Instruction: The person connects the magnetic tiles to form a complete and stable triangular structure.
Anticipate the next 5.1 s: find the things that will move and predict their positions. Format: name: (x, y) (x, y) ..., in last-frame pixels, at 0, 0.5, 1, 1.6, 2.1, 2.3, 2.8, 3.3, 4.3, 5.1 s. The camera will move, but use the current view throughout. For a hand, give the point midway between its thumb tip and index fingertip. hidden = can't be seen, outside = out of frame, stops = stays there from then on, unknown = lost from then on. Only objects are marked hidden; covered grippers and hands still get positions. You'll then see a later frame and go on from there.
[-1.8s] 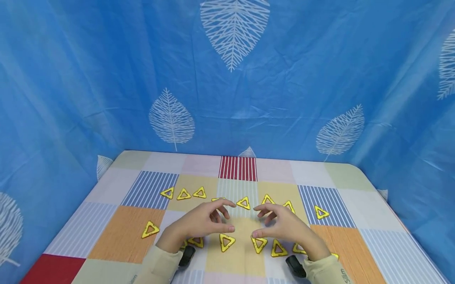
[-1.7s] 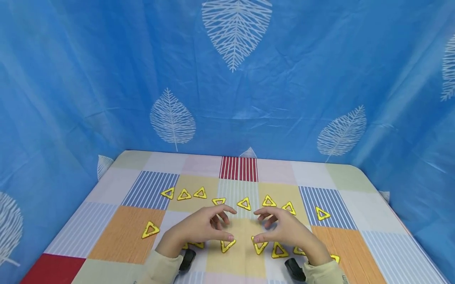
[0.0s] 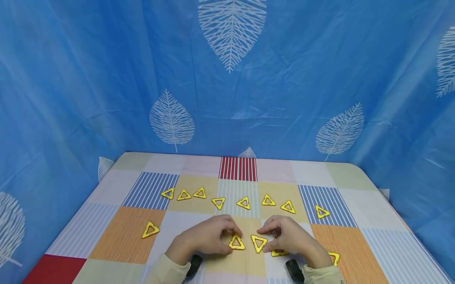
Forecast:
yellow and red triangular magnetic tile: (259, 242) (259, 243) (258, 242) (254, 239) (251, 240) (250, 239) (246, 239) stops
left hand: (239, 247) (237, 244) (237, 245) (238, 244) (242, 245) (242, 245) (239, 244) (239, 244) (217, 201) (217, 204)
right hand: (260, 242) (260, 244) (260, 242) (256, 240) (253, 241) (252, 241) (246, 242) stops

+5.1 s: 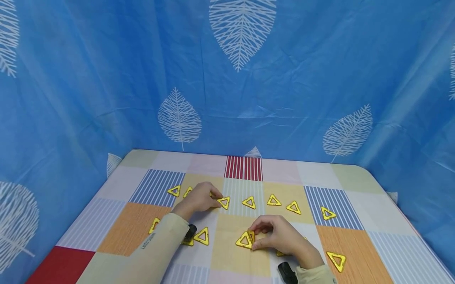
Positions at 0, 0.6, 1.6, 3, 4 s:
yellow and red triangular magnetic tile: (224, 202) (225, 201) (234, 223) (242, 232) (238, 233)
left hand: (223, 202) (226, 200) (241, 224) (247, 235) (244, 237)

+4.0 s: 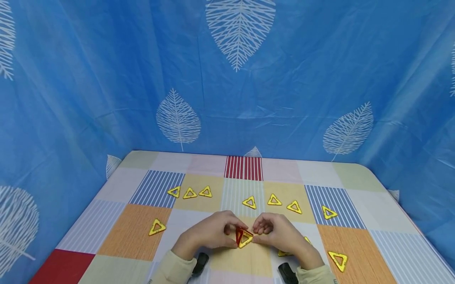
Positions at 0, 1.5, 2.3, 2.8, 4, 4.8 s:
yellow and red triangular magnetic tile: (244, 241) (240, 235) stops
yellow and red triangular magnetic tile: (250, 203) (250, 202) (255, 211) (254, 223) (246, 226) (246, 227)
right hand: (254, 237) (253, 206) (259, 212) (257, 223) (249, 227) (248, 228)

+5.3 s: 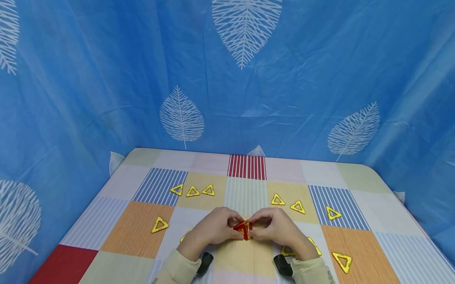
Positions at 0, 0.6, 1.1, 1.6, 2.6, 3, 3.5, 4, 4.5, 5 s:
yellow and red triangular magnetic tile: (242, 232) (242, 231) (243, 229) (243, 224) (228, 214) stops
yellow and red triangular magnetic tile: (245, 228) (245, 227) (245, 225) (244, 221) (227, 211) stops
yellow and red triangular magnetic tile: (240, 230) (240, 228) (241, 226) (242, 223) (229, 214) stops
yellow and red triangular magnetic tile: (249, 227) (249, 227) (248, 226) (248, 220) (224, 211) stops
yellow and red triangular magnetic tile: (298, 207) (298, 207) (298, 207) (298, 207) (298, 207) (298, 207) (298, 207) (296, 208) (287, 204) (254, 219)
left hand: (247, 233) (247, 232) (247, 229) (245, 225) (230, 213) stops
right hand: (249, 230) (249, 230) (249, 228) (250, 223) (272, 207) (296, 204) (298, 205) (297, 207) (287, 203) (253, 220)

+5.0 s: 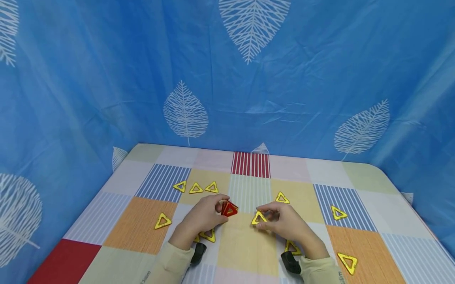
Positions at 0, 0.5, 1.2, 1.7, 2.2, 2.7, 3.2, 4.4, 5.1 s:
yellow and red triangular magnetic tile: (259, 219) (247, 229) stops
yellow and red triangular magnetic tile: (192, 235) (192, 235) (192, 235) (192, 235) (192, 235) (193, 236) (193, 230) (208, 220) (237, 227)
left hand: (231, 210) (231, 210) (226, 210) (219, 221) (197, 236) (195, 236) (197, 232) (213, 223) (243, 226)
right hand: (257, 219) (245, 230) stops

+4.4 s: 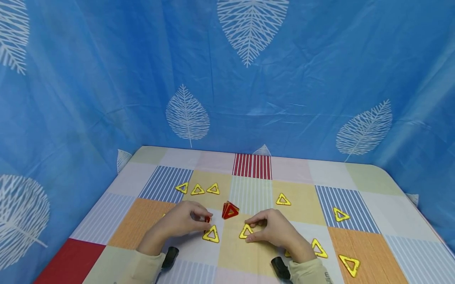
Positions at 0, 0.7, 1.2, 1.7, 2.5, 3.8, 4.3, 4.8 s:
yellow and red triangular magnetic tile: (208, 221) (236, 228) stops
yellow and red triangular magnetic tile: (283, 200) (283, 200) (283, 200) (283, 200) (283, 200) (280, 199) (269, 212) (256, 227)
left hand: (214, 224) (243, 227) (247, 231) stops
right hand: (246, 234) (247, 234) (247, 234) (247, 234) (284, 202) (284, 199) (273, 211) (259, 227)

